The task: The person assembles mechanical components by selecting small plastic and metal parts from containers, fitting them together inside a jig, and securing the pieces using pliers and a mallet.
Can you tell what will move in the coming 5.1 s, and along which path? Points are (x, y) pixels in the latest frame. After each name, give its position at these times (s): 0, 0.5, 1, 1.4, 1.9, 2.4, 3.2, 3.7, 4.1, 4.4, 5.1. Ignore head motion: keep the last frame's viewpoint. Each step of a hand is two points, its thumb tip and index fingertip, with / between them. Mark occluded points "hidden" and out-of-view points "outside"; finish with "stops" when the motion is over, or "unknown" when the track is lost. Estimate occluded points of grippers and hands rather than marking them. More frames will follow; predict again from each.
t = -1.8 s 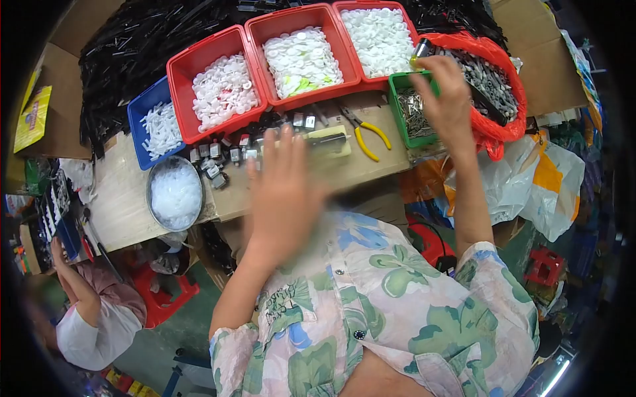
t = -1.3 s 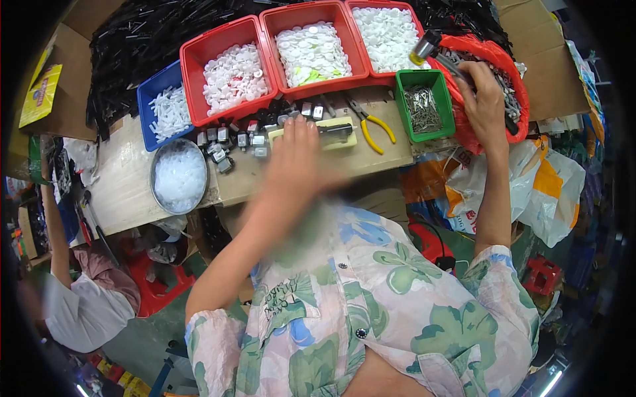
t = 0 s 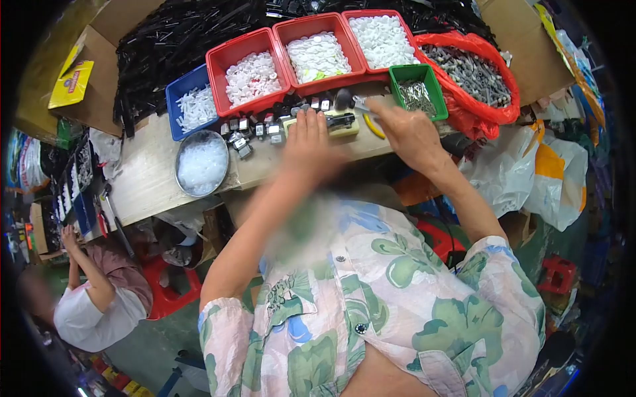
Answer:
black and yellow mallet: (394, 122) (398, 127) (410, 108) (363, 113) (366, 125) (403, 117) (426, 63) (420, 63) stops
yellow-handled pliers: (369, 118) (369, 118) (369, 118) (369, 118) (369, 118) (369, 118) (369, 118) (367, 116) (368, 120) (359, 135) (358, 143)
black plastic arm assembly: (330, 122) (329, 123) (334, 120) (312, 124) (318, 121) (330, 118) (335, 116) (301, 120) (311, 122) (323, 126) (316, 139)
left hand: (341, 155)/(318, 114) (342, 150)/(319, 113) (342, 149)/(324, 110) (336, 157)/(328, 127) (317, 167)/(317, 142) (316, 146)/(316, 127) (321, 131)/(327, 107) (312, 131)/(304, 111) (312, 128)/(311, 125) (325, 131)/(322, 138) (308, 143)/(312, 126)
right hand: (381, 122)/(372, 102) (394, 126)/(381, 109) (392, 105)/(387, 79) (346, 118)/(333, 96) (351, 129)/(338, 108) (382, 118)/(376, 96) (406, 52)/(407, 46) (378, 125)/(378, 119) (378, 127)/(369, 117) (367, 140)/(361, 132) (364, 148)/(361, 141)

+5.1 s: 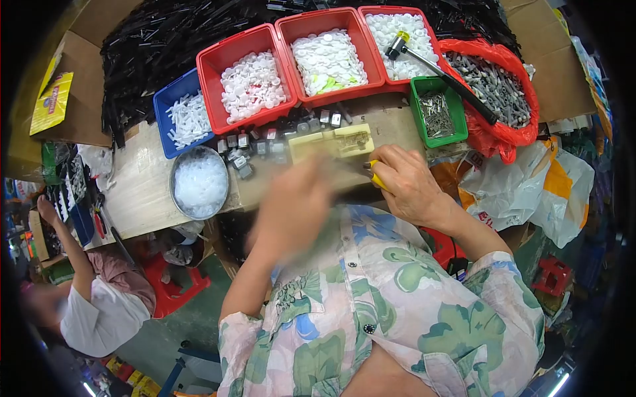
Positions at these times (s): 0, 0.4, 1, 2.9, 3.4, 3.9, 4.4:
yellow-handled pliers: (374, 172) (380, 188) (391, 132) (383, 134) stops
black plastic arm assembly: (328, 171) (316, 225) hidden hidden hidden hidden hidden
small grey block component: hidden hidden hidden hidden hidden (264, 159) (286, 154)
left hand: (319, 177)/(324, 153) (331, 193)/(338, 198) (256, 234)/(248, 221) (279, 171)/(276, 159) (284, 172)/(276, 165) (259, 161)/(262, 160) (266, 162)/(273, 151)
right hand: (381, 182)/(379, 175) (384, 195)/(382, 190) (396, 148)/(396, 140) outside (344, 141)/(338, 137) (333, 144)/(326, 134) (291, 162)/(290, 144)

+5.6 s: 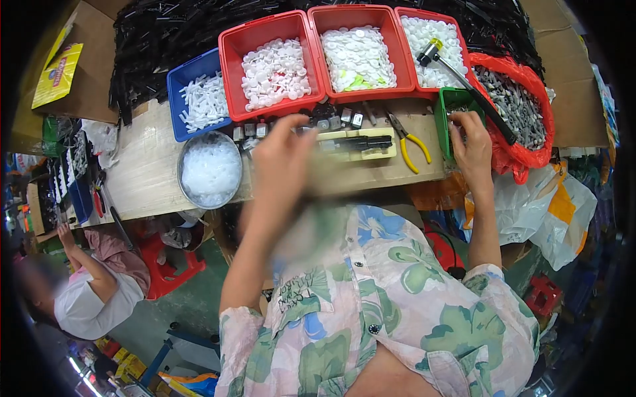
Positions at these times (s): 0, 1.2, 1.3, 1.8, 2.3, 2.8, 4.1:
small metal pin: hidden (455, 127) (457, 126) (461, 129) (407, 122) (407, 128) (409, 111)
small white plastic wheel: hidden hidden hidden hidden hidden (299, 68) (294, 82)
left hand: (309, 132)/(305, 122) (292, 66)/(290, 60) (293, 62)/(292, 57) (292, 61)/(286, 57) (277, 72)/(274, 65) (300, 70)/(297, 63) (291, 81)/(289, 72)
right hand: (452, 126)/(452, 118) (460, 130)/(462, 127) (461, 129)/(463, 126) (464, 130)/(467, 128) (412, 123)/(417, 120) (414, 131)/(418, 127) (413, 116)/(416, 110)

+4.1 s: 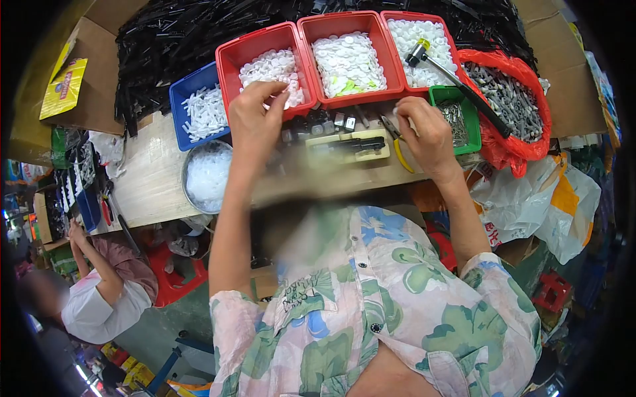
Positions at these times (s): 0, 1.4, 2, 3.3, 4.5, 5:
black plastic arm piece: (357, 145) (357, 145) hidden (344, 147) (343, 147) (360, 143)
small metal pin: (396, 111) (410, 128) (384, 133) (345, 140) (337, 146) hidden
small white plastic wheel: (286, 90) (351, 124) (375, 131) hidden hidden hidden
left hand: (283, 90)/(281, 81) (343, 124)/(348, 121) (370, 136)/(372, 130) (326, 165)/(322, 145) (332, 170)/(336, 152) (336, 166)/(335, 157)
right hand: (401, 116)/(403, 109) (414, 127)/(416, 121) (388, 138)/(393, 132) (353, 148)/(355, 142) (345, 147)/(346, 142) (419, 121)/(420, 118)

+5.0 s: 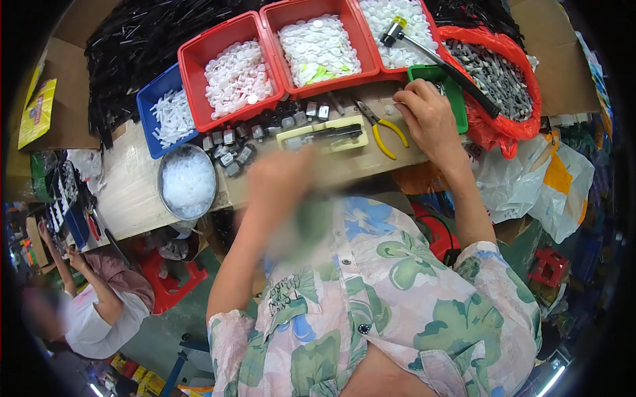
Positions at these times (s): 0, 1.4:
black plastic arm piece: (335, 133) (320, 138)
right hand: (398, 105)/(399, 101) (325, 147)/(326, 138)

